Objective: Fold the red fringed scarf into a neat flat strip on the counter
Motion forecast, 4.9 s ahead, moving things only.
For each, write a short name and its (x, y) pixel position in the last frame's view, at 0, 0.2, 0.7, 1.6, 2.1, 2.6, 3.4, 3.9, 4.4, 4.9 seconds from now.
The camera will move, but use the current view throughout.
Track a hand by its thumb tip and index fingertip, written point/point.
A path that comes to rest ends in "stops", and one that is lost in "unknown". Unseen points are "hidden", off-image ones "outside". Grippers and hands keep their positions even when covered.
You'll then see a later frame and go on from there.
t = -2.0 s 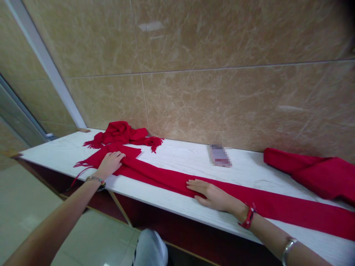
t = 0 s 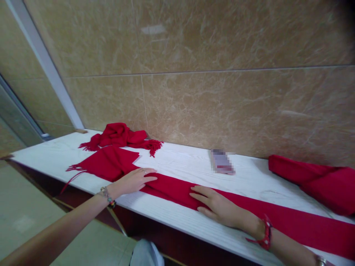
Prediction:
red fringed scarf: (183, 193) (179, 191) (177, 190) (181, 192) (187, 192) (196, 194) (191, 193) (193, 194) (195, 196) (196, 194)
left hand: (144, 182)/(157, 180) (130, 174)/(145, 170) (127, 175)/(142, 171) (153, 192)/(167, 186) (170, 193)/(176, 191) (169, 191)/(179, 188) (150, 179)/(148, 175) (159, 182)/(160, 178) (183, 200)/(189, 189) (191, 197)/(195, 185)
right hand: (198, 209)/(188, 196) (190, 206)/(180, 192) (193, 197)/(177, 185) (187, 208)/(177, 196) (194, 209)/(189, 189) (217, 216)/(209, 195) (217, 216)/(209, 196) (216, 217)/(210, 196) (209, 213)/(203, 193) (199, 207)/(196, 189)

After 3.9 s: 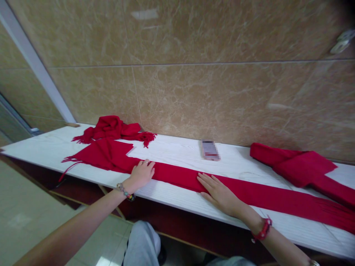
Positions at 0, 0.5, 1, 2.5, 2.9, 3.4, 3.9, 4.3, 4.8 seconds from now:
red fringed scarf: (182, 177) (184, 178) (184, 177) (195, 179) (197, 179) (199, 180) stops
left hand: (153, 169)/(153, 166) (173, 182)/(179, 174) (180, 180)/(184, 170) (185, 183)/(190, 174) (193, 184)/(198, 176) unknown
right hand: (201, 194)/(197, 179) (195, 191)/(190, 176) (187, 187)/(185, 173) (208, 191)/(205, 176) (208, 191)/(205, 176) (218, 189)/(216, 175) (220, 192)/(216, 177) (213, 191)/(210, 175) (215, 191)/(212, 176)

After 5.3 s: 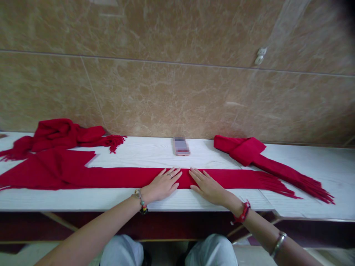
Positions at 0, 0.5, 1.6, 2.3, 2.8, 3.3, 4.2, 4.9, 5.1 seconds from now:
left hand: (178, 184)/(182, 174) (191, 187)/(193, 176) (178, 183)/(184, 182) (176, 187)/(185, 187) (186, 188)/(193, 183) (186, 192)/(194, 182) (186, 190)/(193, 182) (185, 187)/(190, 178) (185, 188)/(190, 178)
right hand: (192, 186)/(189, 172) (202, 186)/(197, 174) (214, 184)/(203, 180) (218, 188)/(206, 183) (211, 192)/(202, 186) (208, 193)/(197, 189) (207, 182)/(202, 182) (202, 185)/(197, 172) (206, 183)/(202, 171)

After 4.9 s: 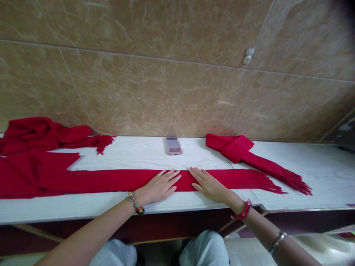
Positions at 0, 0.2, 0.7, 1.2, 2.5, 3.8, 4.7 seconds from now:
red fringed scarf: (169, 180) (169, 180) (168, 180) (169, 180) (171, 179) (134, 184) (129, 183)
right hand: (193, 185)/(188, 171) (197, 183)/(193, 170) (196, 184)/(192, 170) (192, 184)/(188, 170) (231, 176)/(227, 169) (141, 189)/(138, 178) (113, 193)/(112, 180)

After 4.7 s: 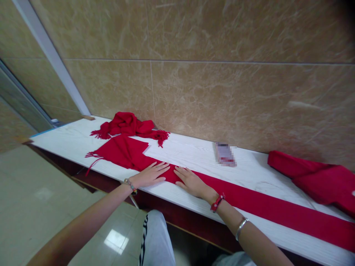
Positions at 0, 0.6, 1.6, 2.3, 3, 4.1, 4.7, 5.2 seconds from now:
red fringed scarf: (186, 178) (187, 180) (189, 179) (188, 179) (198, 182) (221, 188) (224, 188) (228, 188)
left hand: (165, 178)/(171, 168) (162, 173)/(168, 168) (153, 165)/(151, 161) (151, 167)/(156, 160) (187, 178)/(189, 169) (223, 192)/(223, 178) (244, 199)/(245, 186) (260, 207)/(261, 193)
right hand: (175, 182)/(173, 171) (169, 177)/(169, 166) (184, 183)/(186, 171) (185, 183)/(186, 171) (194, 185)/(195, 173) (271, 204)/(265, 190) (301, 217)/(290, 201) (280, 208)/(274, 192)

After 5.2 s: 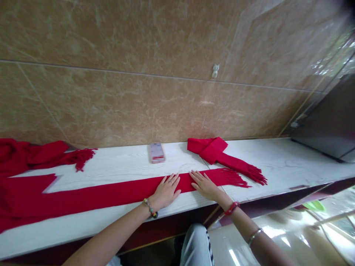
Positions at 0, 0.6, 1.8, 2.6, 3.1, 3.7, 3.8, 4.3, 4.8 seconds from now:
red fringed scarf: (159, 187) (161, 187) (124, 197) (124, 195) (149, 189) (159, 186) stops
left hand: (180, 190)/(181, 179) (180, 192)/(180, 179) (78, 212)/(84, 198) (73, 214)/(79, 200) (104, 202)/(112, 188) (168, 179)/(170, 176) (172, 178)/(173, 174) (175, 175)/(174, 176) (176, 173)/(177, 174)
right hand: (193, 183)/(190, 173) (193, 182)/(190, 172) (128, 199)/(127, 187) (151, 197)/(147, 185) (195, 183)/(190, 174) (192, 190)/(187, 187) (191, 190)/(185, 186) (185, 189)/(184, 189) (185, 189)/(186, 191)

